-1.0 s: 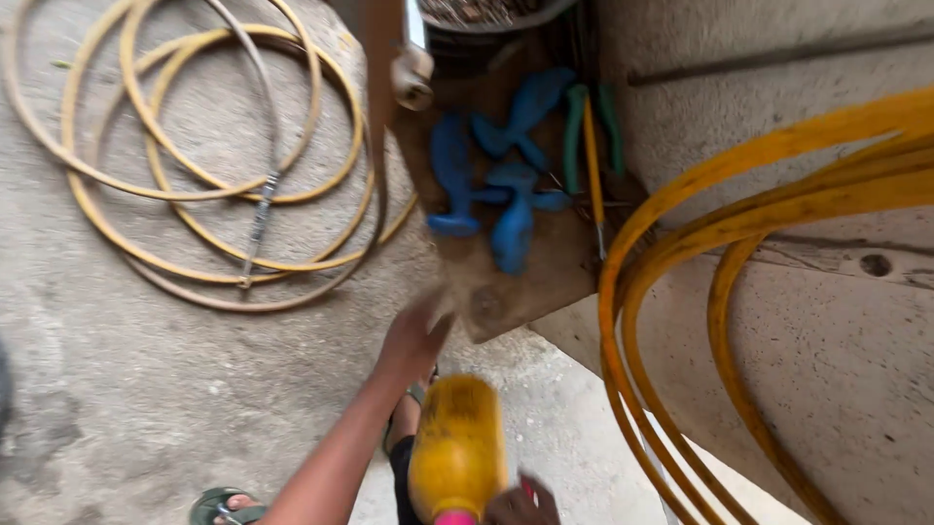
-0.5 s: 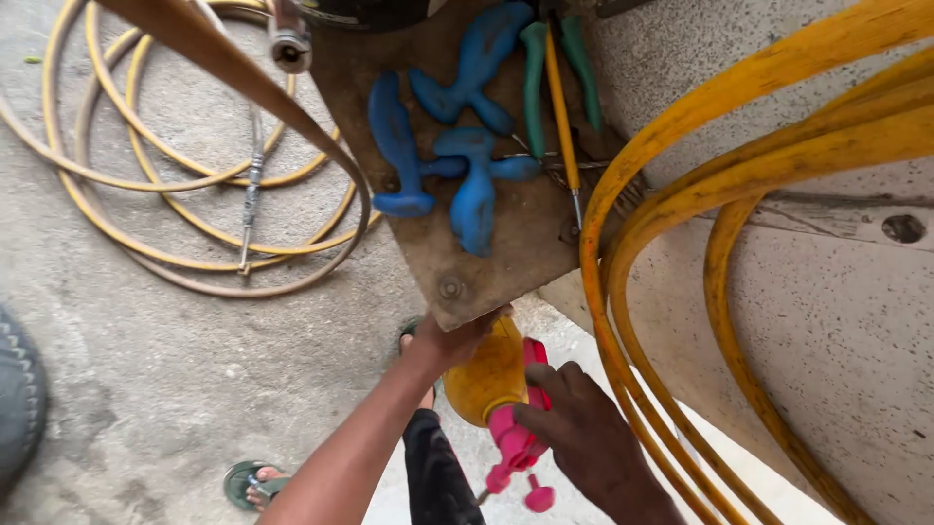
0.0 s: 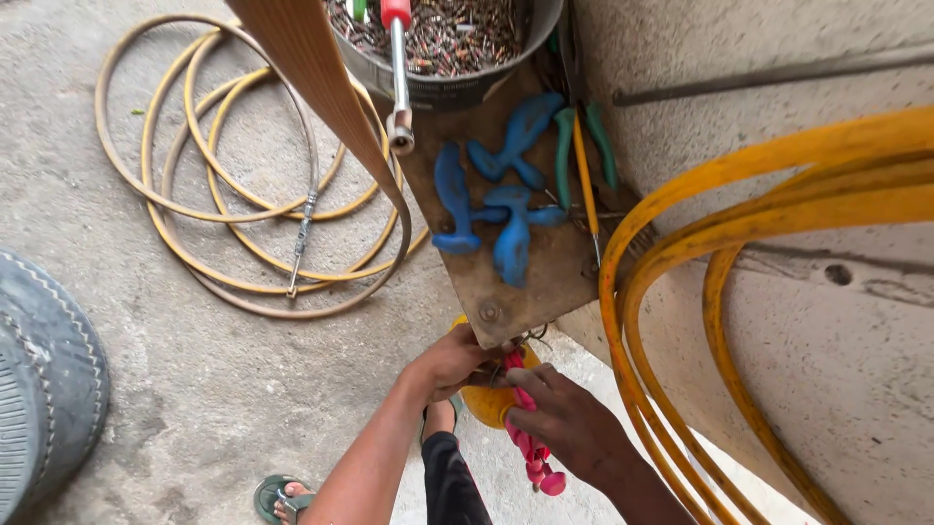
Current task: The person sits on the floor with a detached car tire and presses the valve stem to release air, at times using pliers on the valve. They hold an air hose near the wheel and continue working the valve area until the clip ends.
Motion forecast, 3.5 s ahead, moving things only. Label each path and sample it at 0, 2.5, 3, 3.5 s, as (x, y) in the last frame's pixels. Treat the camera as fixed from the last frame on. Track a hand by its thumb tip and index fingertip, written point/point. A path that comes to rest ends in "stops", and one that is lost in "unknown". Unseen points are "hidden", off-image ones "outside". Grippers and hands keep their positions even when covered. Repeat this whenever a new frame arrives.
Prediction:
red tire pressure gauge: (395, 17) (395, 17) (395, 17) (536, 2)
right hand: (526, 430)/(520, 421) outside outside outside

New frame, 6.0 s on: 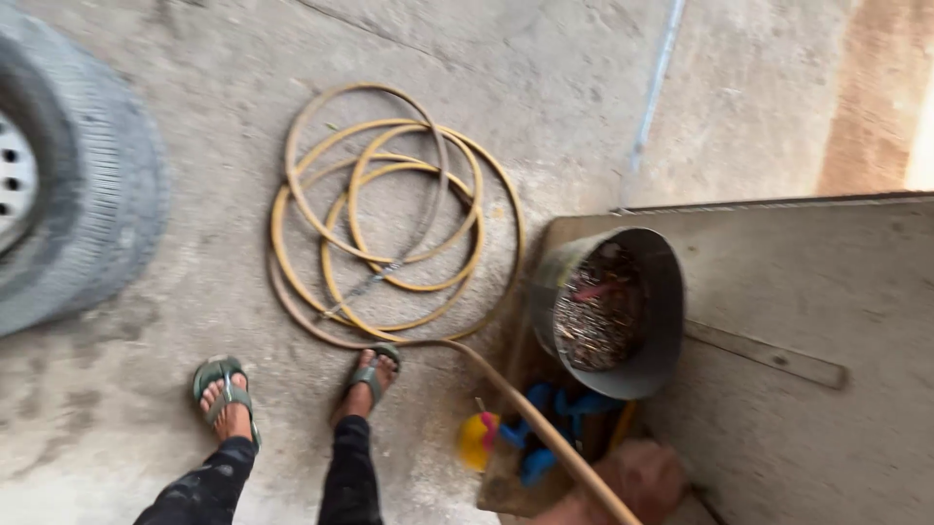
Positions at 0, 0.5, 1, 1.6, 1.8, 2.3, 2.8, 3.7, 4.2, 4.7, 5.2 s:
teal-handled pliers: hidden hidden (167, 436) outside outside outside (19, 38) outside outside outside outside

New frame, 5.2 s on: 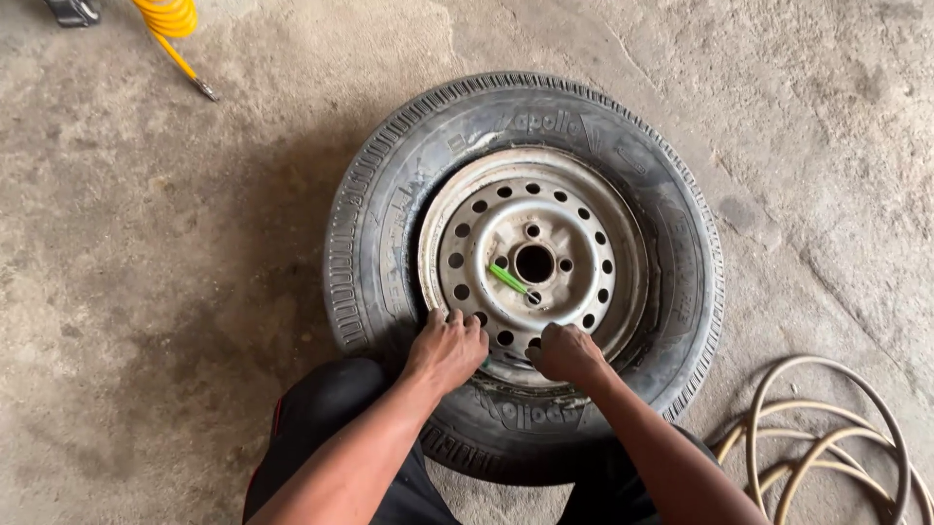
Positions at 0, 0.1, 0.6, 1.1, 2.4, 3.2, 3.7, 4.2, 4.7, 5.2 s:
lime green valve tool: (509, 280) (509, 280) (509, 280) (509, 280) (509, 280) (509, 280) (509, 280) (485, 269) (536, 341) (529, 350)
small metal cross-shaped valve fitting: hidden hidden hidden hidden (529, 288) (493, 292) stops
right hand: (527, 351)/(552, 356) (527, 353)/(549, 357) (534, 352)/(554, 359) (536, 361)/(555, 358) (534, 290)/(534, 291) (546, 340)/(545, 337) (536, 353)/(538, 339) (490, 271)/(497, 265) (550, 329)/(545, 322) (542, 343)/(537, 337)

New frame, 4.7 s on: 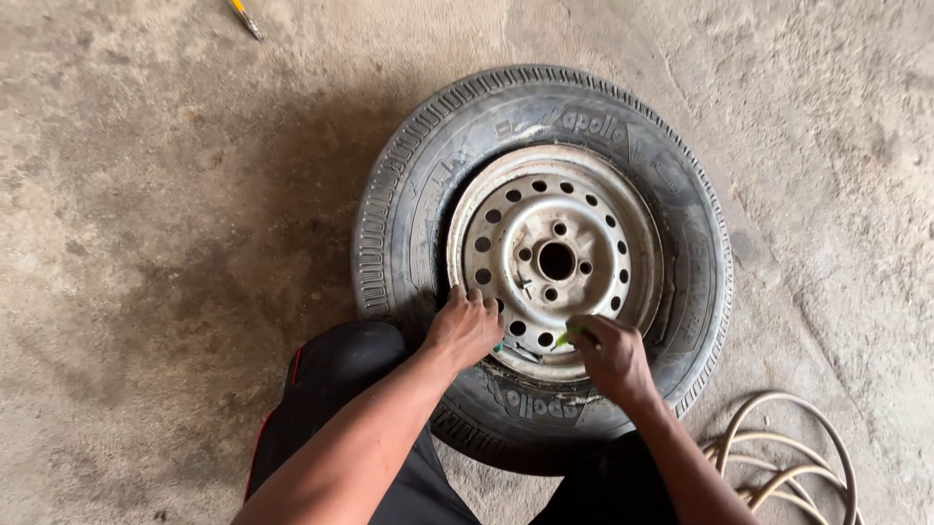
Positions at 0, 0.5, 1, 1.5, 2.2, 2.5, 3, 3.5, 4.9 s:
teal-handled pliers: (504, 347) (502, 344) (495, 345) (492, 343) (489, 339) (489, 342) (484, 345) (484, 346) (445, 333)
lime green valve tool: (568, 337) (557, 344) (548, 357) (548, 354) (547, 353) (543, 357) (548, 354) hidden (653, 443)
left hand: (482, 324)/(468, 318) (482, 319)/(468, 316) (478, 325)/(475, 320) (475, 323)/(472, 319) (472, 320)/(471, 314) (472, 322)/(470, 317) (467, 323)/(466, 318) (464, 324)/(468, 317) (428, 322)/(447, 307)
right hand: (574, 330)/(570, 323) (564, 342)/(559, 336) (548, 356)/(569, 358) (551, 345)/(569, 356) (547, 344)/(563, 346) (544, 349)/(562, 353) (559, 346)/(557, 346) (556, 347)/(561, 358) outside

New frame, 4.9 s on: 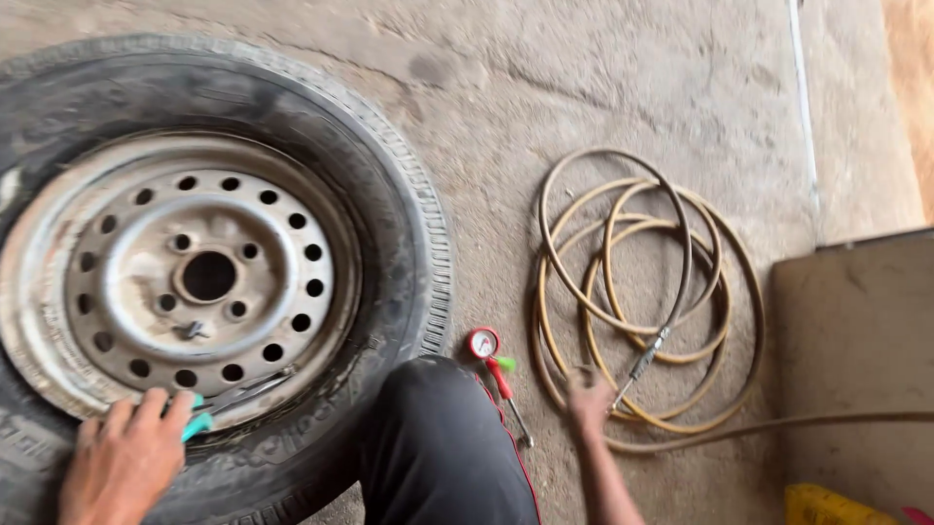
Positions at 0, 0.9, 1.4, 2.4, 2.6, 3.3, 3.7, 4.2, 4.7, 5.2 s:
teal-handled pliers: (207, 411) (211, 406) (219, 411) (230, 409) stops
tan air hose with metal chuck: (649, 299) (595, 246) (505, 292) (484, 290) (480, 292) (475, 293) (471, 295) (471, 294) (466, 295) (461, 294)
left hand: (173, 429)/(180, 394) (168, 419)/(176, 395) (180, 419)/(178, 402) (190, 418)/(185, 414) (191, 418)/(187, 413) (193, 417)/(189, 415) stops
right hand: (574, 369)/(587, 369) (542, 147)/(520, 166) (167, 233)/(207, 286) (162, 253)/(207, 295) (161, 255)/(209, 297) (166, 253)/(212, 297) (167, 250)/(215, 294) (165, 250)/(214, 292) (170, 245)/(216, 288) (173, 238)/(211, 282)

